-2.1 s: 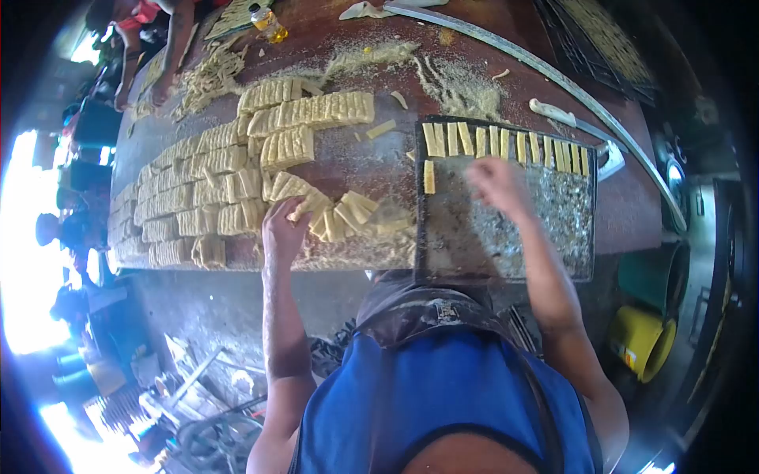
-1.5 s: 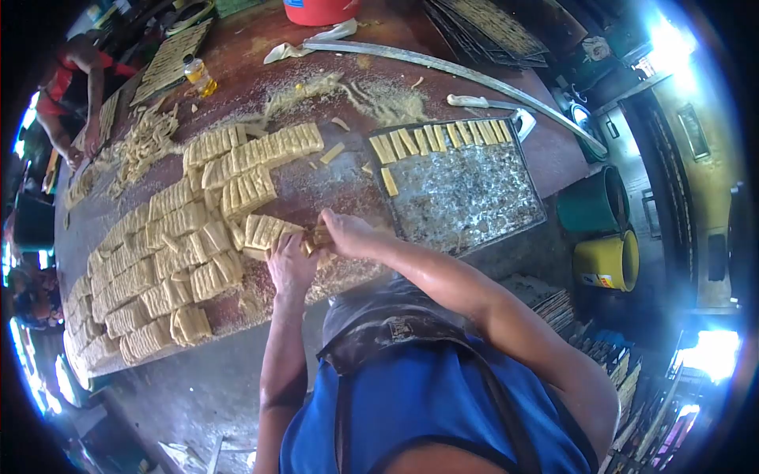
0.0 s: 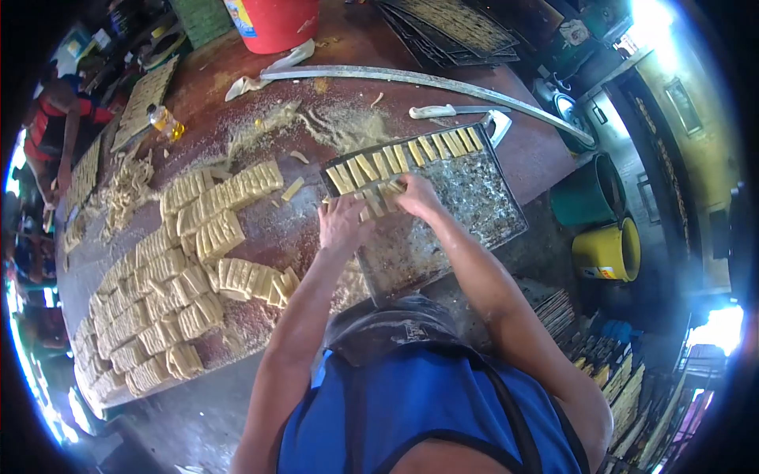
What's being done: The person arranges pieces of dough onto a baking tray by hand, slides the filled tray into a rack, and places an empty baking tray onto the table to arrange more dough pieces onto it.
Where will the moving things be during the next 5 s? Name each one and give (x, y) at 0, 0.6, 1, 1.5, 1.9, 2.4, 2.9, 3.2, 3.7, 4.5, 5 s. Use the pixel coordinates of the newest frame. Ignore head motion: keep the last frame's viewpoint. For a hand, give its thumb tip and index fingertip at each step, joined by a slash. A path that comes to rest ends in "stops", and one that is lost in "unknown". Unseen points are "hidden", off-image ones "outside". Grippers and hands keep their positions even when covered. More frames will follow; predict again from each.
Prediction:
bunch of dough strips: (389, 190) (405, 186) (418, 183) (417, 191) (392, 195) stops
bunch of dough strips: (272, 286) (272, 286) (272, 286) (272, 286) (272, 286) (272, 286) (279, 276) (291, 273) (285, 273) (441, 171) (453, 170)
left hand: (372, 224)/(363, 203) (408, 213)/(400, 195) (418, 209)/(413, 192) (414, 178)/(404, 173) (420, 202)/(412, 191) (263, 263)/(244, 234) (273, 308)/(247, 270) (285, 300)/(263, 265) (292, 307)/(262, 262) (430, 201)/(424, 185) (446, 193)/(439, 176)
right hand: (389, 198)/(397, 187) (409, 190)/(413, 178) (419, 180)/(425, 173) (424, 183)/(427, 178) (425, 179)/(424, 174) (325, 250)/(327, 236) (285, 284)/(287, 245) (294, 271)/(311, 259) (287, 269)/(298, 254) (441, 178)/(444, 165) (453, 173)/(456, 161)

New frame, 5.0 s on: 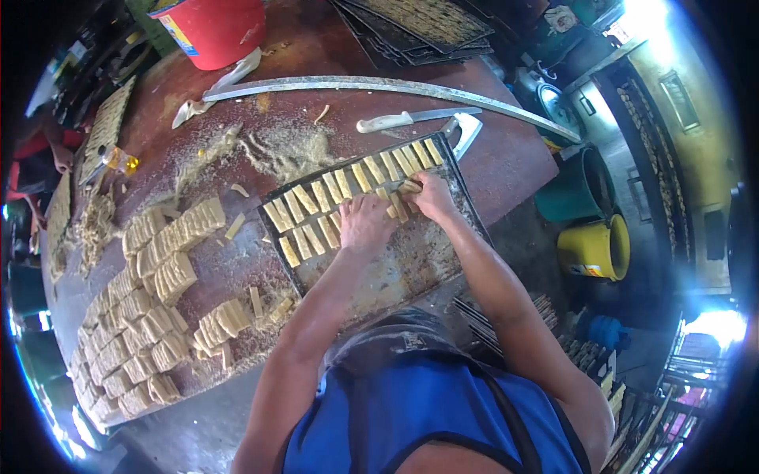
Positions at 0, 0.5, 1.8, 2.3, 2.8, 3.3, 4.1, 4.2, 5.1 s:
bunch of dough strips: (406, 192) (418, 188) (429, 190) (410, 196) stops
left hand: (394, 223)/(386, 204) (407, 203)/(396, 202) (406, 211)/(400, 190) (359, 228)/(351, 220) (252, 301)/(243, 296) (262, 259)/(263, 253) (252, 322)/(234, 304) (225, 339)/(202, 318) (232, 344)/(201, 317)
right hand: (405, 196)/(410, 181) (415, 195)/(422, 180) (434, 181)/(437, 176) (434, 171)/(432, 164) (283, 309)/(282, 304) (442, 179)/(448, 173) (354, 218)/(355, 204) (287, 274)/(289, 262) (223, 310)/(231, 297)

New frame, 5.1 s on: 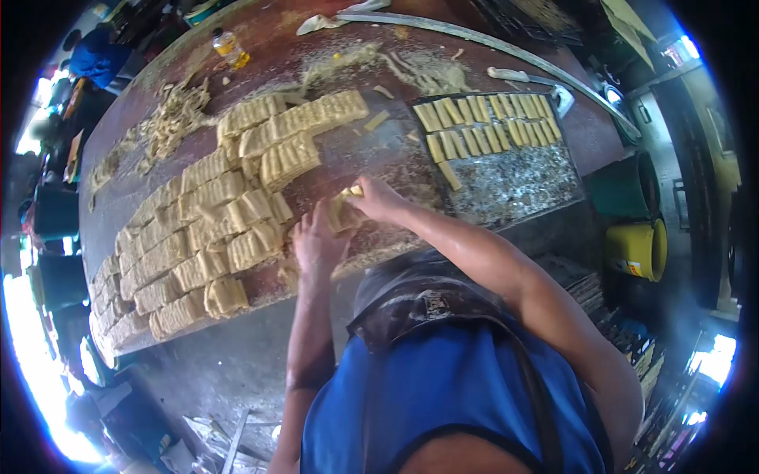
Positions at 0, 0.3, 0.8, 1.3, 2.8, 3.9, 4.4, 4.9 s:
bunch of dough strips: (350, 197) (453, 156) (452, 169) (475, 170) stops
bunch of dough strips: hidden (349, 207) (349, 207) (349, 207) (341, 208) (499, 156) (515, 152) (514, 155)
left hand: (351, 235)/(323, 199) (324, 232)/(307, 217) (460, 192)/(452, 171) (468, 195)/(464, 170) (345, 233)/(318, 203) (465, 190)/(456, 171) (514, 183)/(508, 163) (525, 178)/(521, 159)
right hand: (349, 197)/(356, 188) (451, 171)/(451, 153) (462, 175)/(462, 159) (478, 169)/(484, 160) (339, 199)/(350, 196) (509, 165)/(508, 153) (517, 157)/(524, 154) (522, 158)/(525, 149)

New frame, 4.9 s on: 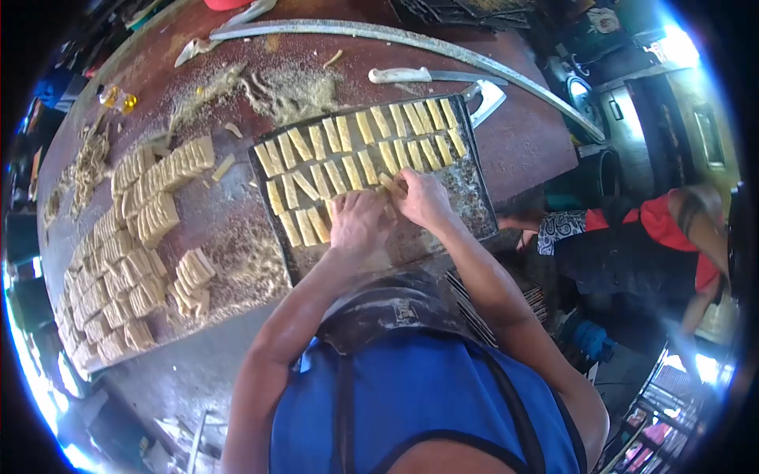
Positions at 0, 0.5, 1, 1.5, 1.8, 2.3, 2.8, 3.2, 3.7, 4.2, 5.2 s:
bunch of dough strips: (391, 186) (407, 194) (386, 200) stops
bunch of dough strips: (196, 268) (196, 268) (204, 261) (206, 257) (222, 243) (245, 231) (326, 187) (430, 178) (432, 174) (441, 173) (460, 169)
left hand: (392, 222)/(386, 198) (409, 214)/(402, 191) (188, 277)/(169, 262) (193, 295)/(175, 281) (186, 280)/(168, 268) (234, 250)/(223, 234) (231, 246)/(223, 238) (280, 210)/(275, 196) (434, 209)/(424, 190) (440, 207)/(430, 183) (467, 199)/(460, 192)
right hand: (393, 194)/(402, 179) (412, 192)/(421, 188) (220, 261)/(228, 245) (185, 275)/(194, 258) (199, 250)/(203, 247) (242, 245)/(250, 225) (319, 191)/(309, 183) (418, 186)/(433, 175) (440, 184)/(449, 166) (443, 180)/(454, 170) (469, 175)/(472, 162)

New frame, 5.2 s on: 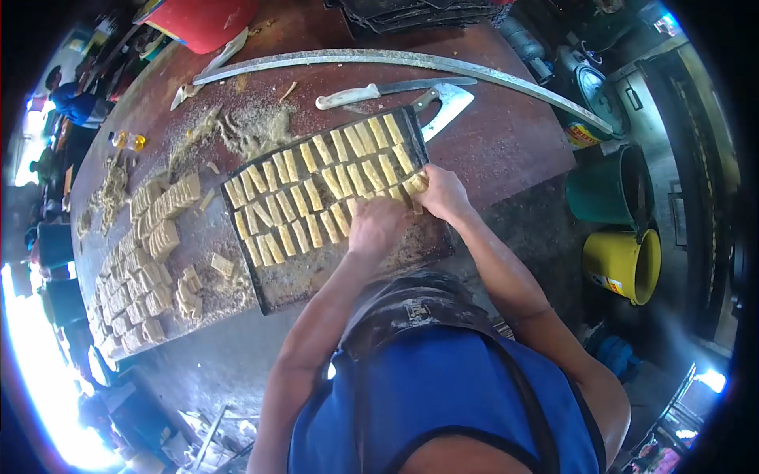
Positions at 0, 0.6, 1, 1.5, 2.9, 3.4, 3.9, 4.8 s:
bunch of dough strips: (415, 185) (434, 187) (433, 181) (345, 237) (289, 285) (301, 276) (286, 283) (286, 283)
left hand: (409, 220)/(401, 212) (380, 230)/(376, 213) (387, 226)/(381, 210) (328, 248)/(325, 242) (291, 308)/(278, 293) (293, 277)/(278, 265) (298, 299)/(290, 284) (181, 288)/(175, 279)
right hand: (415, 193)/(422, 177) (423, 191)/(432, 182) (425, 182)/(426, 173) (329, 256)/(332, 241) (299, 282)/(302, 271) (315, 268)/(321, 260) (310, 270)/(312, 253) (226, 265)/(234, 256)

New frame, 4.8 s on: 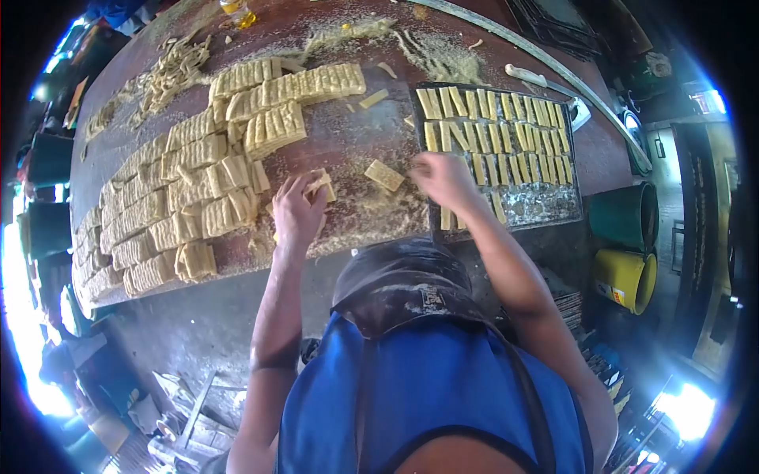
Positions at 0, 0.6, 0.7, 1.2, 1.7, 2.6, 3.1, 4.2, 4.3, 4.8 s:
small stack of dough strips: (384, 175) (441, 174) (487, 171) (519, 207) (516, 207) (509, 208) stops
bunch of dough strips: (320, 186) (318, 186) (318, 186) (318, 186) (318, 186) (319, 183) (471, 159) (555, 205) (552, 205) (529, 206)
left hand: (323, 189)/(315, 175) (429, 173)/(430, 173) (456, 171)/(453, 168) (514, 223)/(515, 204) (358, 198)/(346, 185) (279, 190)/(269, 181) (403, 187)/(393, 181) (551, 220)/(552, 199) (547, 220)/(547, 197) (395, 168)/(386, 152)
right hand: (410, 174)/(416, 167) (442, 178)/(441, 168) (486, 183)/(491, 175) (524, 201)/(524, 197) (454, 176)/(452, 166) (333, 184)/(329, 167) (471, 170)/(469, 155) (551, 199)/(550, 194) (549, 200)/(549, 193) (524, 166)/(524, 160)

